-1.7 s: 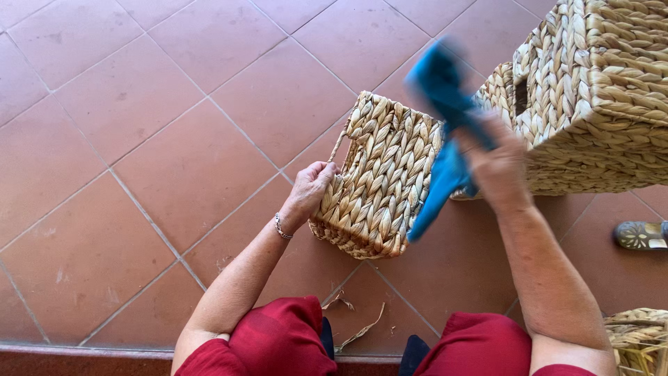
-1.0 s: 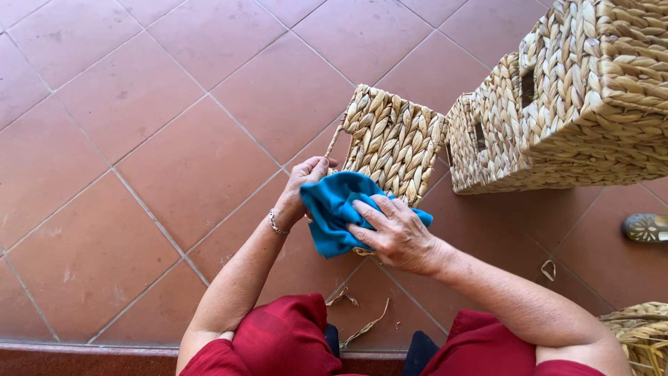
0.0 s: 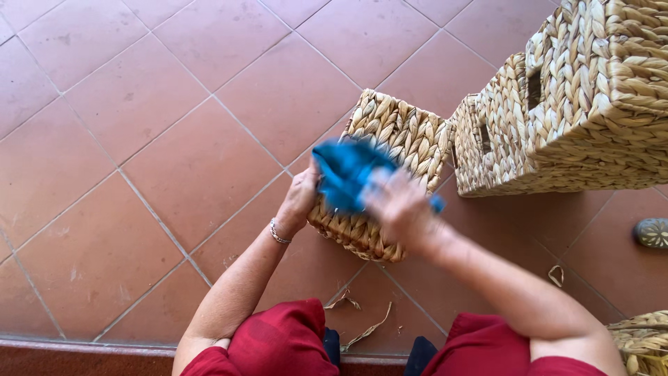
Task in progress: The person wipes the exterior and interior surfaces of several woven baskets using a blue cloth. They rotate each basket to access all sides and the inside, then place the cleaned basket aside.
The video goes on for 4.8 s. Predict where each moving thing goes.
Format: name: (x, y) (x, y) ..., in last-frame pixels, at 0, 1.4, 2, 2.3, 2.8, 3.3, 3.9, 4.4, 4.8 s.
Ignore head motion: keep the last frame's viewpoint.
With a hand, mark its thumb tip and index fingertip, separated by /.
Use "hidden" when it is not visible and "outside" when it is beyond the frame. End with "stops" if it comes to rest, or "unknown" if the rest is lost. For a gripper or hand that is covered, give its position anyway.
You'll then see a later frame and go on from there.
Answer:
blue cloth: (353, 175) (375, 169) (315, 165) (361, 139) (361, 142) (273, 203) (234, 225) (367, 155) (325, 152)
small woven basket: (386, 167) (313, 209) (318, 204) (309, 205) (309, 196) (318, 187) (311, 182) (319, 202) (315, 201)
left hand: (315, 158)/(335, 174) (276, 152)/(269, 175) (237, 176)/(242, 179) (221, 171)/(231, 183) (222, 166)/(230, 177) (214, 155)/(221, 172) (213, 153)/(219, 175) (252, 145)/(248, 171) (258, 155)/(256, 159)
right hand: (376, 203)/(369, 198) (384, 183)/(387, 170) (340, 182)/(329, 171) (360, 158)/(363, 154) (373, 163)/(374, 152) (306, 227)/(294, 214) (272, 250)/(256, 236) (359, 170)/(374, 167) (350, 181)/(332, 159)

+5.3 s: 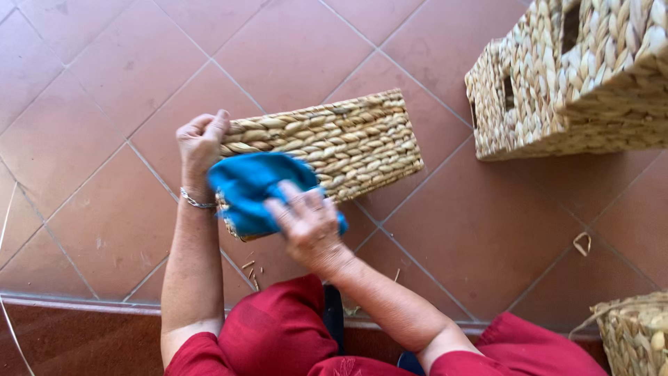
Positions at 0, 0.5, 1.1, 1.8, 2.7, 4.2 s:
blue cloth: (261, 190) (429, 159) (301, 140) (358, 199) (308, 126) (292, 163)
small woven basket: (322, 157) (317, 181) (322, 185) (255, 203) (327, 132) (323, 142)
left hand: (225, 116)/(231, 130) (233, 139)/(232, 146) (242, 147)/(238, 151) (309, 168)/(300, 176) (247, 118)/(259, 139) (248, 127)/(260, 142)
right hand: (299, 220)/(280, 202) (427, 154)/(429, 148) (333, 173)/(316, 155) (355, 195)/(358, 181) (321, 166)/(305, 144) (330, 179)/(307, 169)

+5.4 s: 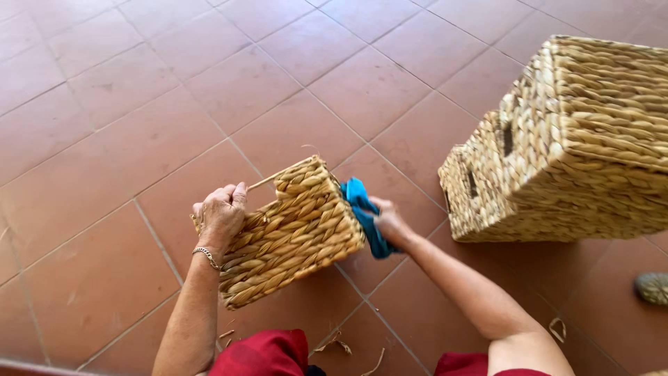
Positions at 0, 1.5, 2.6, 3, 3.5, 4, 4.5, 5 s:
blue cloth: (364, 214) (319, 197) (291, 208) (371, 182) (298, 226) (323, 218) (408, 207) (371, 199)
small woven basket: (284, 230) (301, 227) (313, 213) (311, 208) (317, 214) (307, 220) (299, 232) (317, 215)
left hand: (245, 185)/(243, 193) (246, 190)/(242, 203) (247, 183)/(247, 193) (246, 210)/(245, 219) (245, 225)/(245, 232) (298, 206)/(284, 210) (278, 214)/(268, 220) (258, 203)/(264, 203)
right hand: (355, 208)/(353, 199) (327, 215)/(324, 196) (312, 230)/(296, 215) (373, 201)/(370, 187) (321, 236)/(306, 228) (336, 236)/(326, 223) (404, 192)/(408, 185) (368, 206)/(368, 191)

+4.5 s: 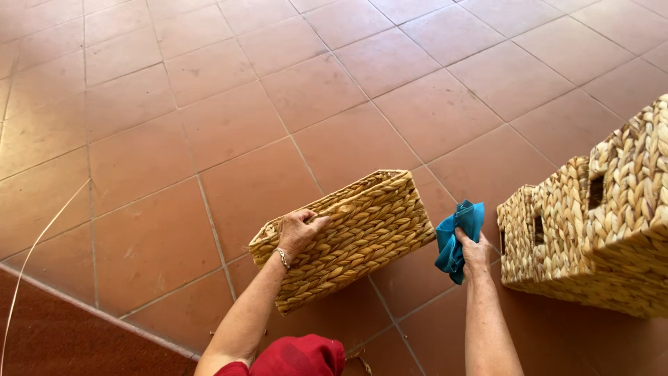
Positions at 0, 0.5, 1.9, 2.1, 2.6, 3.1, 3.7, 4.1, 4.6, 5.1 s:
blue cloth: (457, 237) (434, 223) (440, 216) (409, 218) (359, 241) (298, 249) (362, 236) (352, 192) (367, 198) (406, 228)
small woven basket: (344, 238) (364, 225) (353, 231) (309, 222) (289, 224) (296, 216) (306, 216) (322, 235) (321, 239) (316, 244)
left hand: (328, 216)/(317, 219) (311, 201)/(315, 202) (322, 180)/(316, 165) (322, 189)/(298, 160) (285, 209)/(253, 175) (279, 211)/(261, 175) (292, 228)/(290, 177) (308, 255)/(321, 204) (307, 261)/(319, 211) (290, 270)/(303, 218)
right hand: (457, 221)/(462, 214) (430, 230)/(432, 215) (435, 211)/(433, 202) (406, 218)/(404, 205) (359, 247)/(367, 240) (304, 270)/(305, 251) (364, 231)/(367, 220) (360, 207)/(359, 181) (375, 206)/(372, 182) (406, 227)/(406, 203)

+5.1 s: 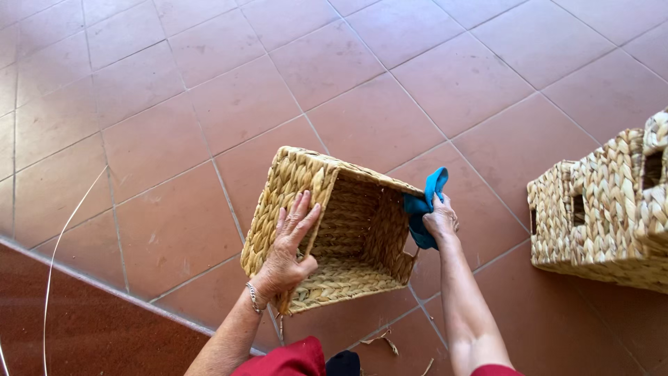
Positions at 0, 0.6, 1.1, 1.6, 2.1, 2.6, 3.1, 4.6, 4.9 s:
blue cloth: (425, 209) (407, 197) (344, 232) (378, 265) (322, 250) (389, 214) (369, 218) (367, 201) (303, 256)
small woven basket: (332, 230) (332, 231) (345, 191) (351, 187) (356, 185) (351, 188) (346, 189) (347, 188) (360, 194)
left hand: (306, 257)/(318, 203) (302, 256)/(313, 203) (320, 202)/(310, 160) (305, 217)/(319, 166) (309, 228)/(326, 184) (311, 235)/(328, 187) (322, 241)/(345, 194) (314, 235)/(331, 188) (315, 237)/(330, 188)
right hand: (424, 208)/(424, 183) (413, 205)/(411, 182) (345, 241)/(341, 225) (376, 259)/(377, 251) (325, 256)/(320, 241) (390, 223)/(385, 212) (369, 214)/(369, 205) (359, 221)/(369, 204) (296, 247)/(297, 226)

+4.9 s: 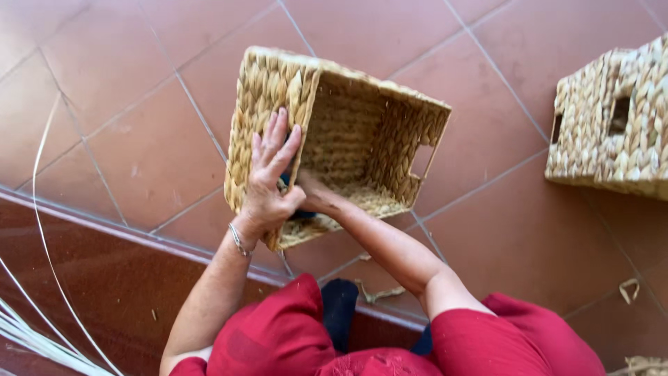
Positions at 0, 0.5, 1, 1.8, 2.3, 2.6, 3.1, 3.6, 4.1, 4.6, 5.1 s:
blue cloth: (295, 201) (375, 181) (405, 205) outside outside outside outside outside (510, 182) (366, 119) (426, 92)
small woven basket: (332, 146) (329, 144) (336, 142) (290, 133) (270, 142) stops
large woven basket: hidden outside outside outside outside outside outside (433, 32) (426, 88) (415, 107) (387, 119)
left hand: (296, 191)/(301, 132) (293, 186)/(304, 127) (281, 171)/(286, 108) (227, 124)/(222, 87) (441, 71)/(430, 73) outside outside outside (423, 141)/(394, 86) (364, 159)/(349, 120) (311, 151)/(303, 124)
right hand: (285, 193)/(283, 169) (398, 194)/(385, 187) (415, 231)/(409, 214) outside outside outside outside outside (514, 178)/(506, 165) (383, 160)/(384, 130) (422, 139)/(409, 118)

